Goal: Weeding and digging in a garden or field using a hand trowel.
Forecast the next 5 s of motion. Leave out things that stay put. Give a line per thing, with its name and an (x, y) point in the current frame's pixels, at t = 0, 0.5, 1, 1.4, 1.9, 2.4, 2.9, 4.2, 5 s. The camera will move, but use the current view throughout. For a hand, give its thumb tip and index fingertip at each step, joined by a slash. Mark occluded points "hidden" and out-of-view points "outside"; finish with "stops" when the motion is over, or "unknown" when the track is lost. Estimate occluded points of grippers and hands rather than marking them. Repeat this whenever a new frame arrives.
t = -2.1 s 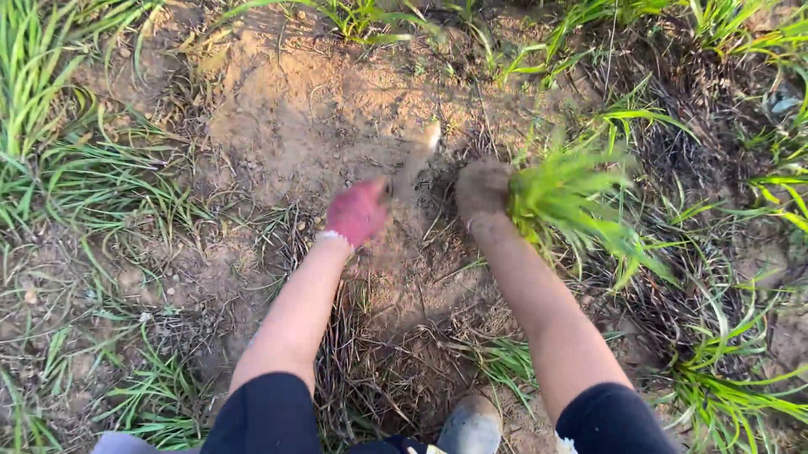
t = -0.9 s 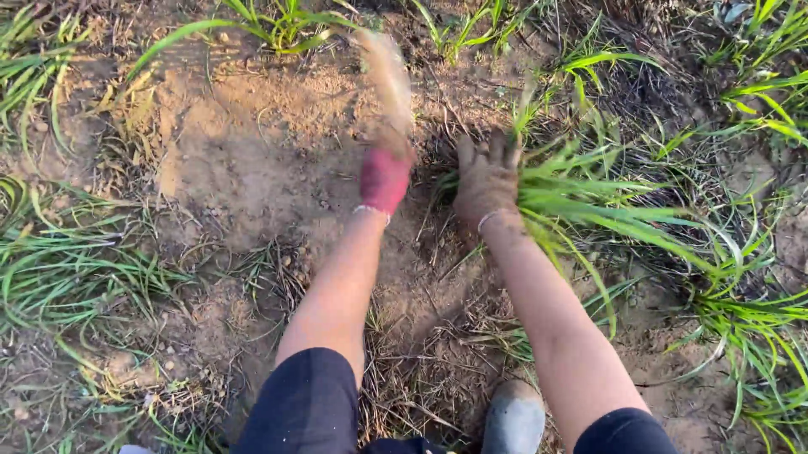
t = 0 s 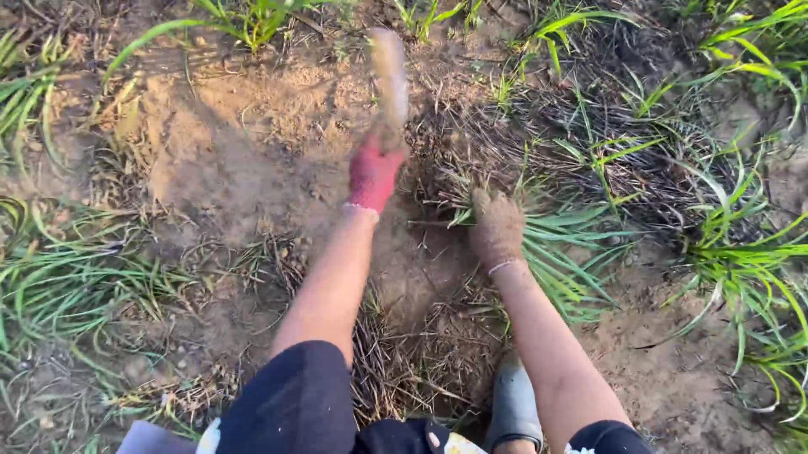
metal weeding blade: (390, 86) (470, 155) (445, 106) (478, 170) (393, 101) (444, 139) (390, 134) (509, 202) (583, 175)
thick clump of green grass: (543, 240) (559, 254) (574, 260) (565, 262) (571, 273) (528, 255) (492, 231) (356, 245) (321, 235)
left hand: (405, 149)/(391, 113) (425, 197)/(439, 174) (418, 172)/(422, 168) (431, 206)/(451, 182) (413, 154)/(400, 131) (418, 176)/(425, 160) (376, 187)/(382, 153) (450, 225)/(427, 195) (410, 186)/(379, 168)
right hand: (481, 220)/(479, 197) (495, 234)/(492, 213) (506, 252)/(503, 229) (501, 258)/(502, 240) (497, 329)/(491, 257) (480, 251)/(493, 222) (444, 227)/(480, 187) (500, 230)/(498, 228) (597, 217)/(590, 209)

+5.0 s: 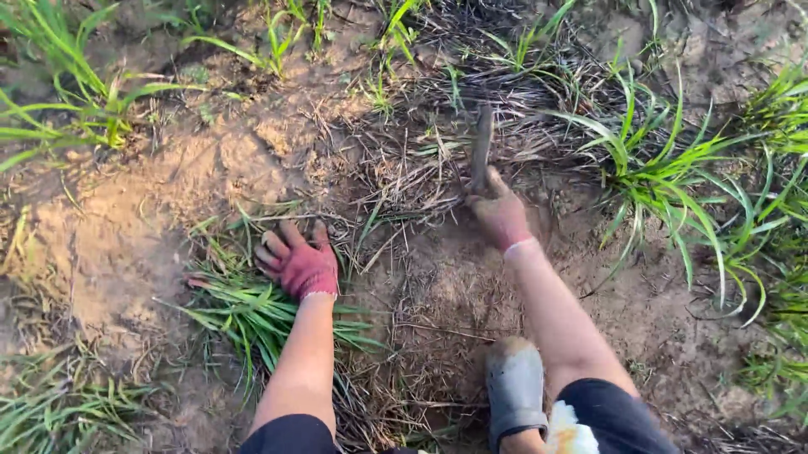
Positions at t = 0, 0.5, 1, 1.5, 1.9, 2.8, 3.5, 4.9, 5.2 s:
metal weeding blade: (482, 151) (493, 130) (433, 143) (463, 171) (515, 146) (386, 169) (431, 89) (481, 213) (477, 203)
bunch of dry straw: (410, 183) (410, 183) (410, 183) (410, 183) (410, 183) (410, 183) (410, 183) (350, 173) (263, 206)
left hand: (320, 228)/(282, 224) (317, 232)/(278, 228) (314, 229)/(275, 226) (311, 228)/(273, 225) (312, 229)/(273, 225) (311, 227)/(272, 224) (313, 227)/(274, 223) (391, 198)/(373, 178) (284, 238)/(272, 228)
right hand: (511, 187)/(502, 181) (471, 198)/(469, 176) (454, 187)/(453, 158) (482, 189)/(473, 180) (488, 211)/(488, 176) (420, 212)/(406, 175) (412, 154)/(408, 127) (491, 253)/(495, 224) (483, 265)/(473, 238)

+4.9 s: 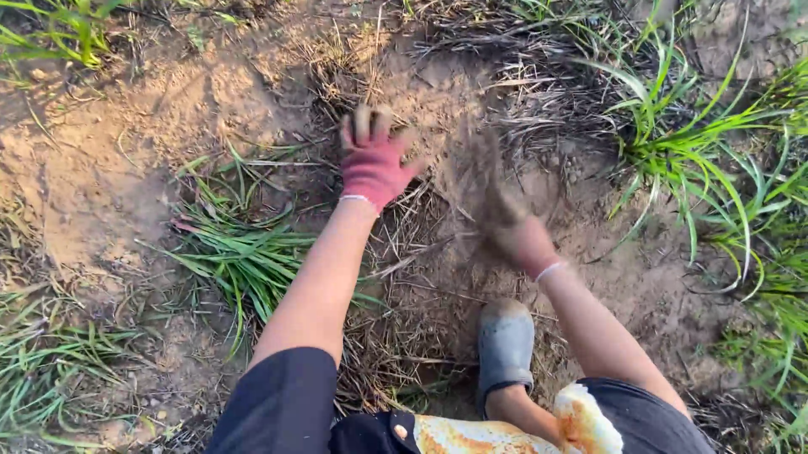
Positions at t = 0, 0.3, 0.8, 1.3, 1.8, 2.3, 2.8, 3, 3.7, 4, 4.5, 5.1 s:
metal weeding blade: (492, 177) (490, 165) (401, 163) (384, 58) (331, 53) (297, 103) (363, 113) (356, 135) (348, 172) (335, 171) (400, 168) (358, 126)
thick clump of green grass: (242, 250) (242, 250) (242, 250) (242, 250) (242, 250) (242, 250) (242, 250) (187, 313) (204, 328) stops
bunch of dry straw: (360, 120) (261, 148) (213, 176) (213, 176) (213, 176) (213, 176) (213, 180) (159, 211) (174, 242) stops
left hand: (403, 150)/(386, 126) (283, 183)/(271, 172) (255, 191)/(226, 186) (249, 191)/(224, 189) (249, 192)/(225, 189) (250, 193)/(227, 190) (257, 207)/(232, 196) (204, 229)/(187, 216) (394, 178)/(406, 190) (350, 226)/(341, 218) (417, 219)/(405, 209) (387, 187)/(372, 181)
right hand: (499, 218)/(506, 190) (489, 230)/(481, 202) (416, 213)/(411, 176) (365, 123)/(370, 89) (356, 88)/(349, 77) (334, 137)/(329, 115) (353, 169)/(346, 145) (377, 187)/(367, 159) (392, 257)/(379, 218) (566, 166)/(549, 108) (595, 88)/(593, 38) (484, 208)/(480, 192)

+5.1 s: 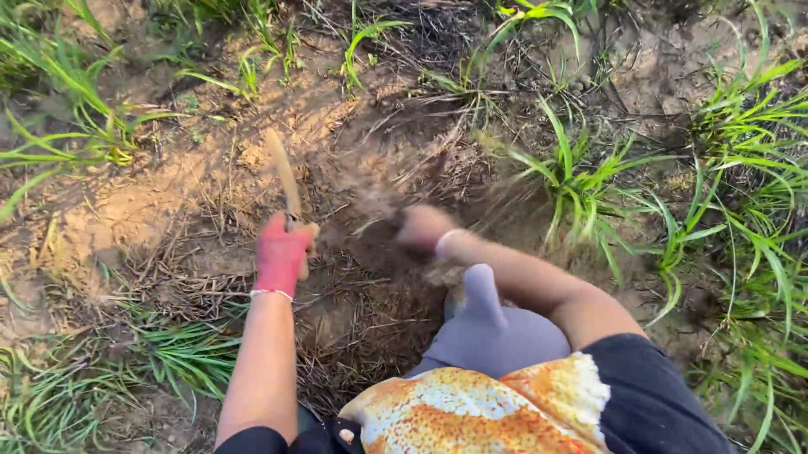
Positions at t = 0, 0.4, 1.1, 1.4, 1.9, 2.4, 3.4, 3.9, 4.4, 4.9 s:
metal weeding blade: (285, 179) (316, 154) (403, 102) (426, 127) (406, 91) (419, 95) (510, 72) (514, 124) (508, 97) (533, 66)
left hand: (314, 226)/(303, 221) (319, 204)/(308, 181) (408, 149)/(401, 127) (417, 169)/(414, 135) (423, 144)/(415, 130) (437, 165)/(436, 156) (498, 133)/(499, 113) (487, 156)/(493, 126) (476, 138)/(494, 103) (515, 116)/(517, 93)
right hand: (404, 238)/(408, 225) (405, 194)/(391, 173) (493, 104)/(502, 87) (491, 102)/(492, 102) (492, 100)/(500, 106) (500, 108)/(500, 104) (483, 254)/(474, 221) (486, 255)/(479, 220) (493, 247)/(485, 213) (495, 245)/(487, 212)

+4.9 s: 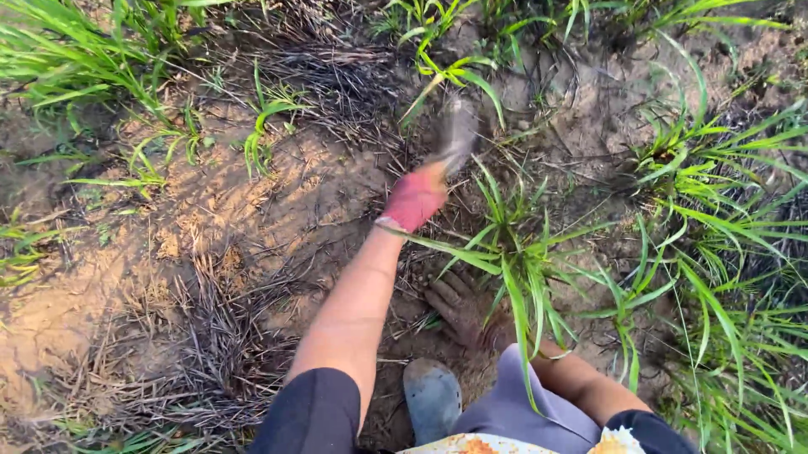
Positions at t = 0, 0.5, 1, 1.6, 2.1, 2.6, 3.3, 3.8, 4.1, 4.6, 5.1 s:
metal weeding blade: (456, 139) (438, 142) (351, 199) (409, 218) (478, 225) (465, 203) (476, 290) (469, 207) (474, 249) (462, 194) (491, 269)
tuft of long green grass: (515, 250) (515, 250) (515, 250) (553, 296) (590, 356) (599, 356) (581, 348) (557, 319) (547, 313) (556, 308) (561, 302)
left hand: (444, 195)/(445, 166) (413, 199)/(419, 174) (336, 246)/(332, 219) (389, 272)/(385, 231) (435, 269)/(448, 243) (443, 287)/(461, 253) (448, 295)/(456, 261) (442, 275)/(445, 238) (435, 293)/(448, 263) (455, 288)/(465, 257) (446, 301)/(458, 275)
right hand: (442, 329)/(430, 295) (489, 285)/(454, 267) (436, 323)/(424, 300) (491, 248)/(497, 247) (509, 290)/(511, 275) (520, 293)/(519, 275) (527, 315)/(524, 297) (535, 331)/(533, 307) (532, 322)/(535, 304) (547, 317)/(556, 301) (558, 296)/(565, 280)

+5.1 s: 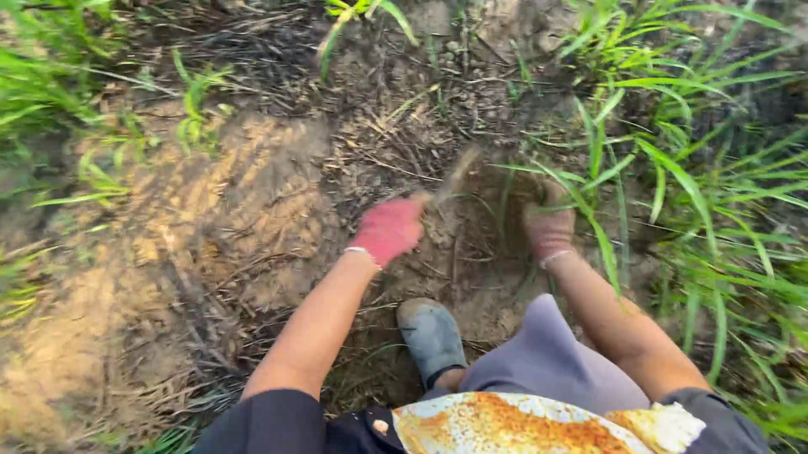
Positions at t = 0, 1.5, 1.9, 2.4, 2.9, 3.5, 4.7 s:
metal weeding blade: (452, 179) (500, 24) (459, 34) (454, 99) (495, 149) (486, 138) (497, 127)
tuft of long green grass: (530, 195) (286, 285) (295, 279) stops
left hand: (417, 222)/(423, 195) (283, 270)/(255, 255) (290, 251)/(258, 233) (296, 259)/(266, 243) (296, 267)/(267, 249) (289, 269)/(257, 253) (281, 273)/(247, 261)
right hand: (529, 194)/(532, 176) (482, 76)/(485, 62) (467, 85)/(459, 62) (478, 147)/(478, 112) (507, 195)/(517, 164) (506, 177)/(521, 144) (474, 213)/(470, 185)

